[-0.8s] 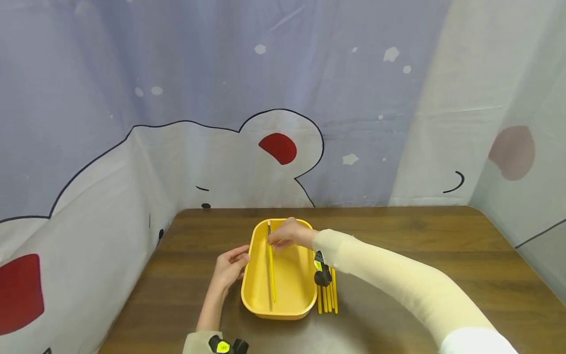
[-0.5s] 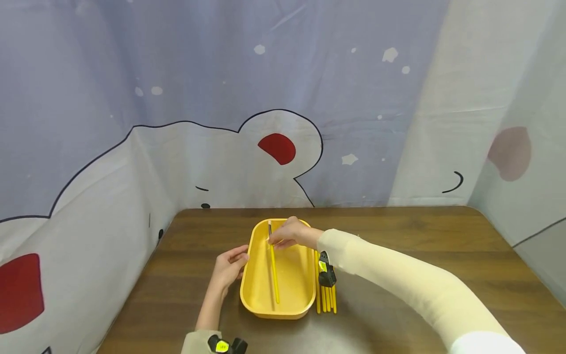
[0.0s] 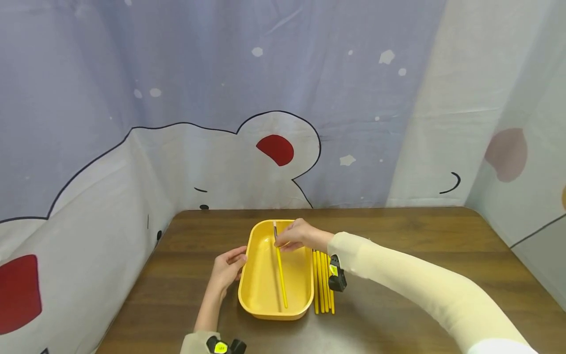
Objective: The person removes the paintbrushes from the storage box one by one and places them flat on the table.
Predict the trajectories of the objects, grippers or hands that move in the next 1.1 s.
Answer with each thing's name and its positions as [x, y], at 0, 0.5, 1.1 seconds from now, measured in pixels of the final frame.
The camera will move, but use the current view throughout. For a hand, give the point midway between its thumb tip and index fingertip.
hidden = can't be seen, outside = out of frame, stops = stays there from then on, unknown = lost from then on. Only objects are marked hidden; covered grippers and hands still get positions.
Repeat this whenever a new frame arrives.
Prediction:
thin yellow paintbrush: [280, 266] [285, 268] [295, 260]
right hand: [273, 243] [278, 242] [288, 236]

